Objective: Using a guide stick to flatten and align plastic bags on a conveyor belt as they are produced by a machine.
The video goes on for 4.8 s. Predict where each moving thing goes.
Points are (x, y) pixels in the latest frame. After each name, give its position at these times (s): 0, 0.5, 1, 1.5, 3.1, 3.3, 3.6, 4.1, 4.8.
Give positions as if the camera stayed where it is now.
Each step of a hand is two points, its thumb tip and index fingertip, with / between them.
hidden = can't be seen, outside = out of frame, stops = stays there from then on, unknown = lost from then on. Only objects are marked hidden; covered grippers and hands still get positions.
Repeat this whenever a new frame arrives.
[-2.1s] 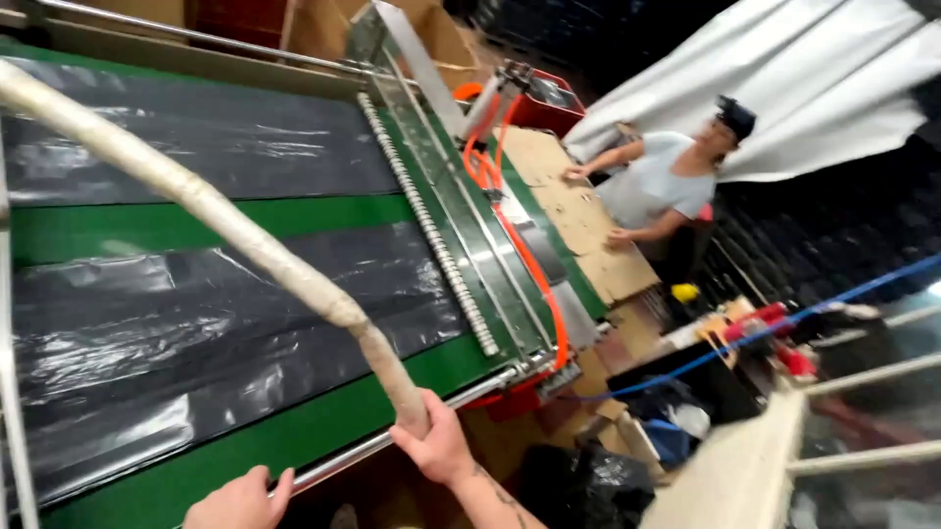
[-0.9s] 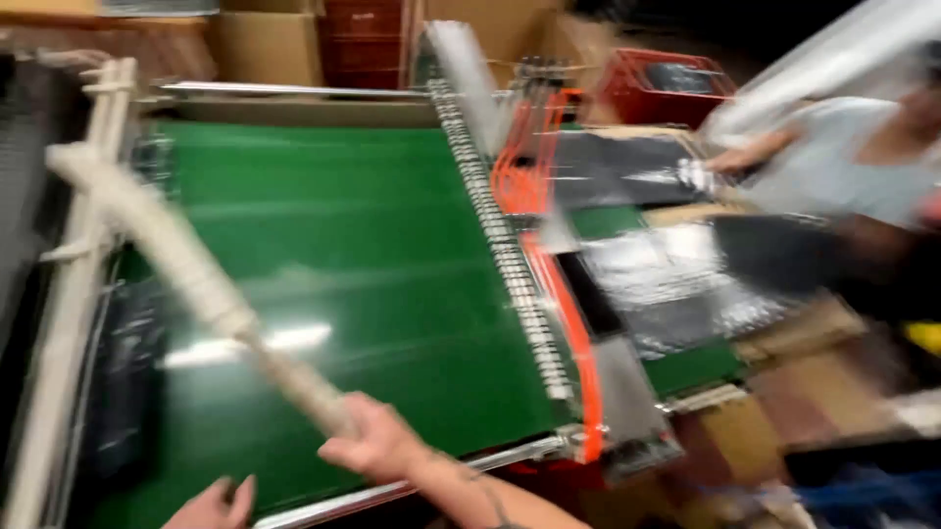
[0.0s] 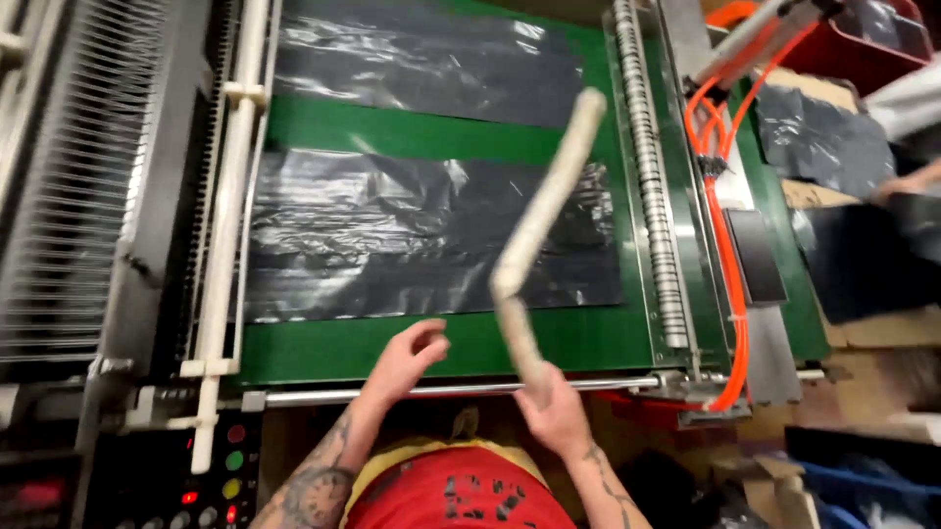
bent white tape-wrapped guide stick: (512, 272) (382, 240) (412, 282) (368, 203) (337, 198) (446, 182) (531, 200) (480, 246) (438, 204)
left hand: (442, 343)/(440, 332) (391, 334)/(365, 300) (435, 345)/(405, 335) (393, 216)/(359, 206) (359, 212)/(332, 204) (458, 189)/(444, 187) (531, 199)/(536, 208) (484, 243)/(482, 240) (396, 248)/(388, 232)
right hand: (521, 394)/(536, 367) (670, 354)/(674, 345) (776, 319)/(785, 280) (768, 361)/(767, 380) unknown

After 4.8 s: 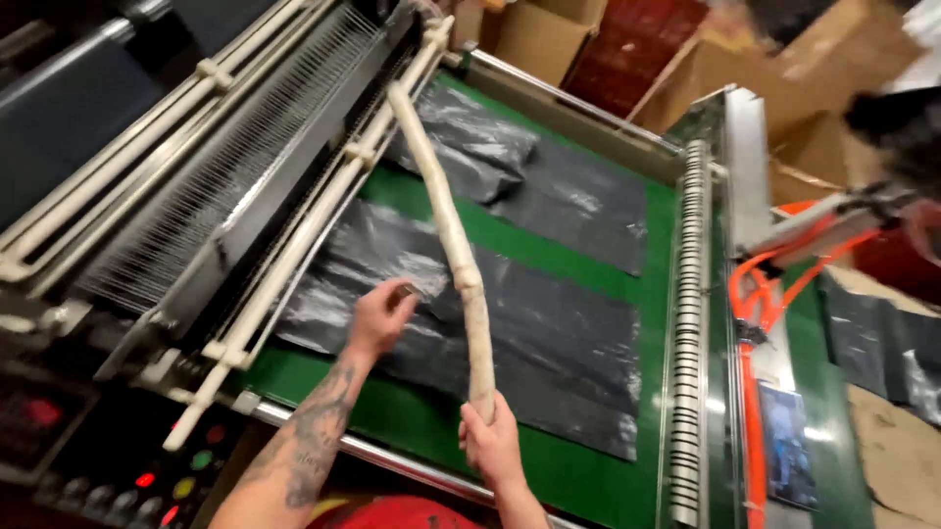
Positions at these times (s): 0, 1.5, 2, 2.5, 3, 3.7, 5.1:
bent white tape-wrapped guide stick: (465, 272) (404, 276) (570, 316) (568, 334) (446, 292) (594, 340) (514, 287)
left hand: (413, 298)/(412, 283) (339, 311)/(349, 315) (386, 327)/(387, 335) (400, 336)/(400, 343) (332, 323)/(339, 331) (355, 373)/(351, 355) (344, 367)/(339, 363)
right hand: (465, 406)/(472, 409) (445, 419)/(452, 413) (534, 423)/(538, 431) (509, 448)/(522, 436) (471, 430)/(482, 418) (553, 431)/(562, 435) (487, 406)/(497, 398)

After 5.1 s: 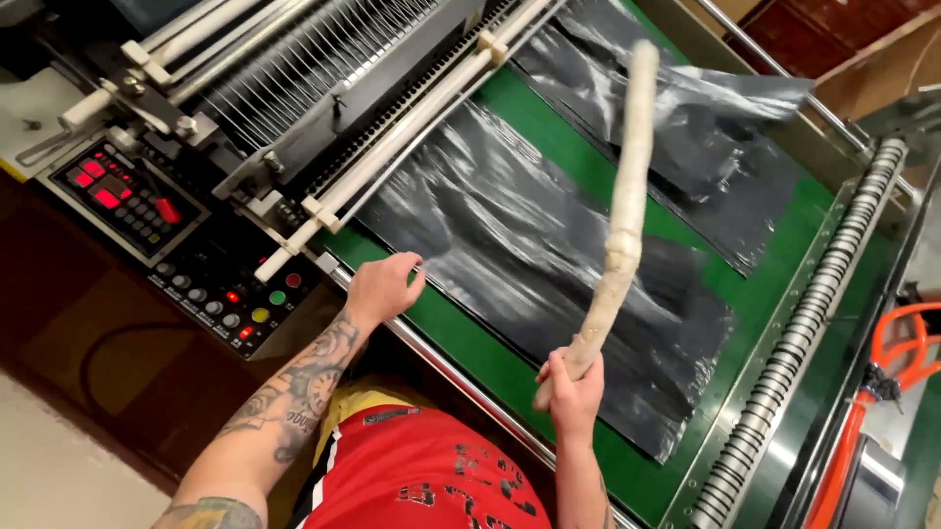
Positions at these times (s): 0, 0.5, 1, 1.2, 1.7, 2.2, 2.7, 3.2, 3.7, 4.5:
bent white tape-wrapped guide stick: (623, 242) (692, 347) (595, 259) (566, 244) (608, 243) (703, 329) (590, 267) (530, 207) (696, 350) (556, 252)
right hand: (555, 354)/(567, 350) (630, 403)/(634, 388) (544, 381)/(563, 366) (534, 384)/(552, 365) (546, 364)/(568, 349) (608, 406)/(629, 404) (542, 394)/(566, 375) (505, 350)/(531, 325) (610, 400)/(629, 407) (515, 380)/(530, 374)

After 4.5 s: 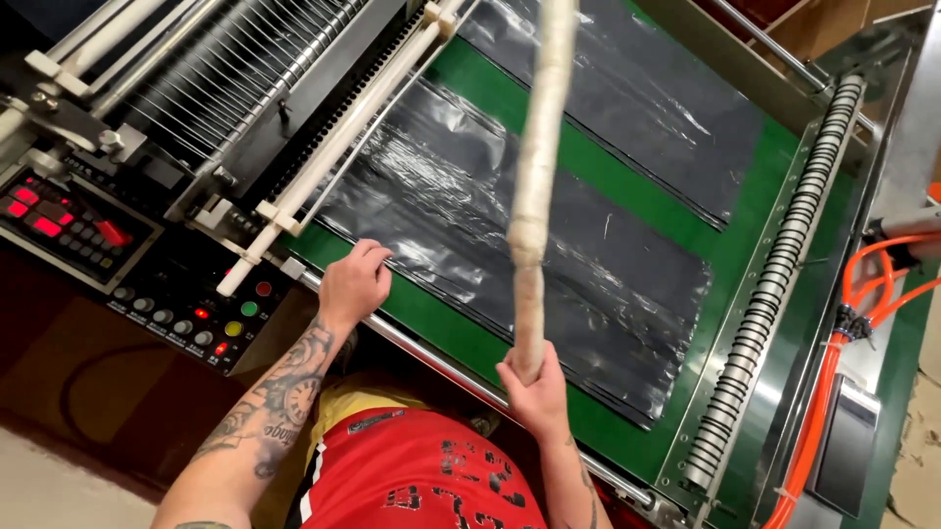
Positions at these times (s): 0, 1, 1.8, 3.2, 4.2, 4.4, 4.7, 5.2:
bent white tape-wrapped guide stick: (528, 231) (679, 306) (540, 195) (541, 251) (499, 180) (561, 186) (656, 275) (631, 288)
left hand: (381, 267)/(393, 258) (387, 265)/(396, 260) (380, 262)/(388, 275) (371, 264)/(365, 281) (368, 267)/(368, 281) stops
right hand: (499, 365)/(514, 356) (601, 362)/(609, 366) (508, 335)/(526, 329) (538, 365)/(578, 348) (491, 334)/(502, 313) (514, 320)/(522, 315) (575, 359)/(588, 364) (563, 380)/(561, 371)

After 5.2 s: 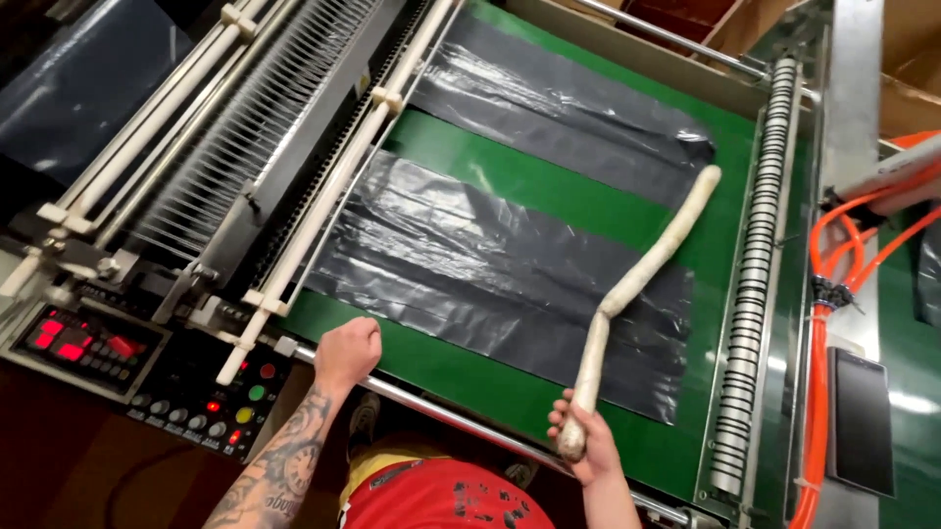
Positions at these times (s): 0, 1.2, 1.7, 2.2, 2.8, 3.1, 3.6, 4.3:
bent white tape-wrapped guide stick: (616, 301) (458, 216) (603, 274) (651, 318) (466, 215) (483, 202) (637, 283) (464, 230)
right hand: (571, 406)/(569, 398) (412, 341)/(427, 332) (546, 386)/(562, 383) (566, 415)/(569, 392) (457, 363)/(465, 352) (463, 332)/(477, 317) (594, 398)/(618, 383) (481, 362)/(503, 338)

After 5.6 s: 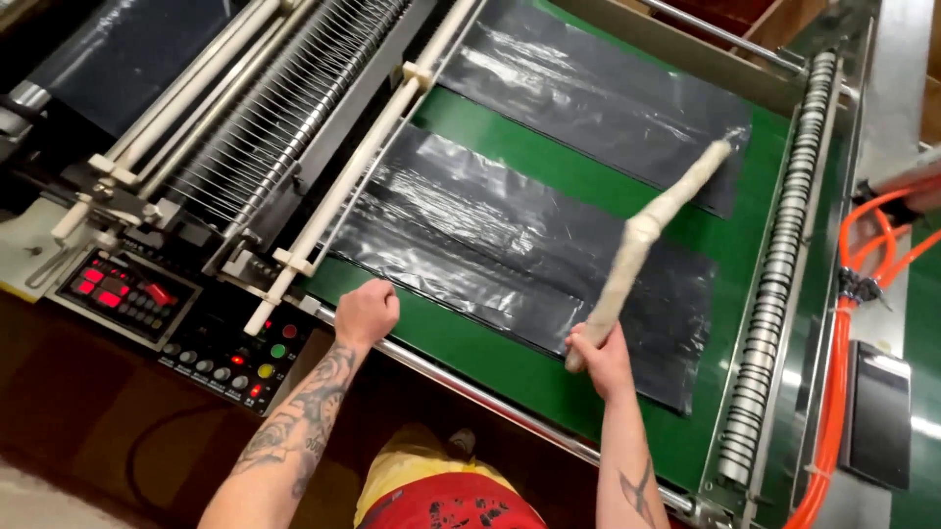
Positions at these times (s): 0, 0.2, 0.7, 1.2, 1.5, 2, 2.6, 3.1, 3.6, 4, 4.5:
bent white tape-wrapped guide stick: (644, 228) (563, 206) (473, 166) (669, 278) (667, 278) (525, 227) (539, 190) (688, 267) (466, 230) (430, 188) (665, 267)
right hand: (573, 339)/(589, 320) (529, 335)/(543, 315) (474, 312)/(483, 300) (597, 367)/(616, 364) (597, 382)/(618, 376) (506, 362)/(529, 336) (500, 311)/(516, 299) (609, 362)/(630, 359) (486, 365)/(498, 341) (445, 327)/(457, 312) (582, 334)/(598, 337)

